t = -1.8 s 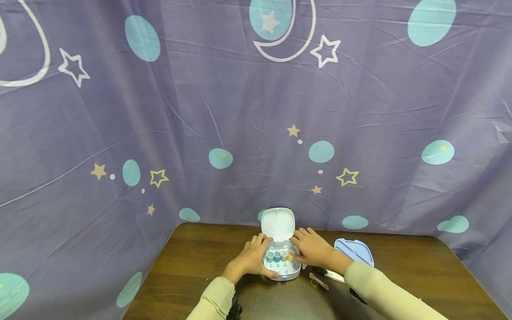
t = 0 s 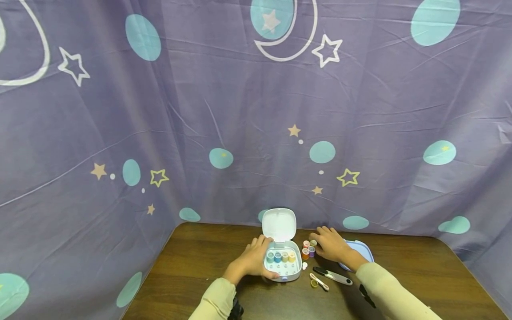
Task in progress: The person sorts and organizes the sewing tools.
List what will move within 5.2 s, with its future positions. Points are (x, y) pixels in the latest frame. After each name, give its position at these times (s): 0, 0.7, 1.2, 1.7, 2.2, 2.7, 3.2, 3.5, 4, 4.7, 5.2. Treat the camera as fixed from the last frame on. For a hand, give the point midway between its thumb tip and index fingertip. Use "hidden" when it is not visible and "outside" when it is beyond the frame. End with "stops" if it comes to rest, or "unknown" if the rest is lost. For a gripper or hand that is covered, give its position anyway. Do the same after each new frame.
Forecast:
yellow thread spool: (314, 244) (317, 249) (318, 250) (318, 251) (319, 251) (318, 251) (319, 252) (319, 249) (319, 245) (301, 248) (288, 255)
right hand: (308, 244) (312, 248) (313, 249) (313, 249) (316, 251) (315, 252) (316, 251) (317, 250) (317, 245) (299, 247) (286, 252)

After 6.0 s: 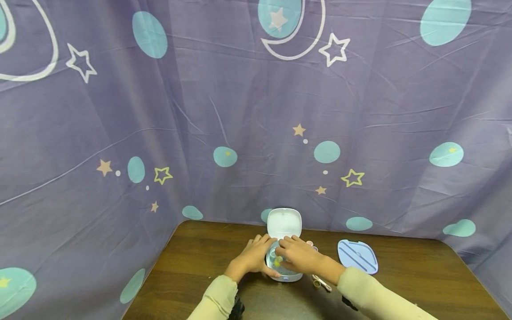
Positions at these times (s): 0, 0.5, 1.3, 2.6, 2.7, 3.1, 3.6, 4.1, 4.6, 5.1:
right hand: (273, 261) (271, 263) (268, 263) (270, 261) (270, 260) (279, 247) (299, 242) (307, 247) (308, 250) (309, 252)

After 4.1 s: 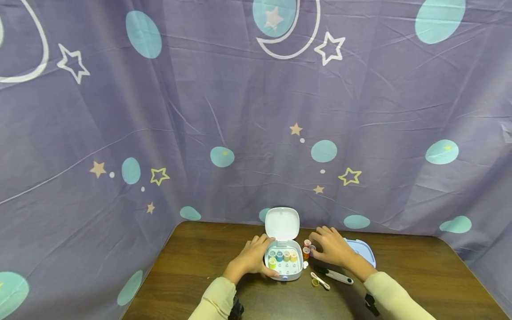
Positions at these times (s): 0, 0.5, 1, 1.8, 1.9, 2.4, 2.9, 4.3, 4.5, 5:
purple thread spool: (313, 251) (313, 251) (313, 252) (314, 254) (313, 254) (314, 253) (314, 251) (291, 255) (289, 254) (284, 259)
right hand: (305, 246) (307, 249) (307, 251) (309, 253) (309, 253) (310, 253) (309, 250) (287, 250) (284, 252) (278, 260)

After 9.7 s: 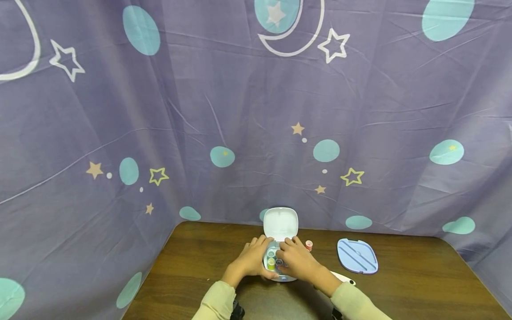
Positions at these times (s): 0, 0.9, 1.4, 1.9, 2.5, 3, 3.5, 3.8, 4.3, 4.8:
red-orange thread spool: hidden (305, 255) (305, 255) (306, 255) (307, 256) (308, 255) (307, 250) (305, 248) (299, 246) (289, 247)
right hand: (273, 265) (299, 239) (303, 251) (300, 253) (301, 254) (302, 254) (302, 251) (302, 247) (295, 246) (284, 247)

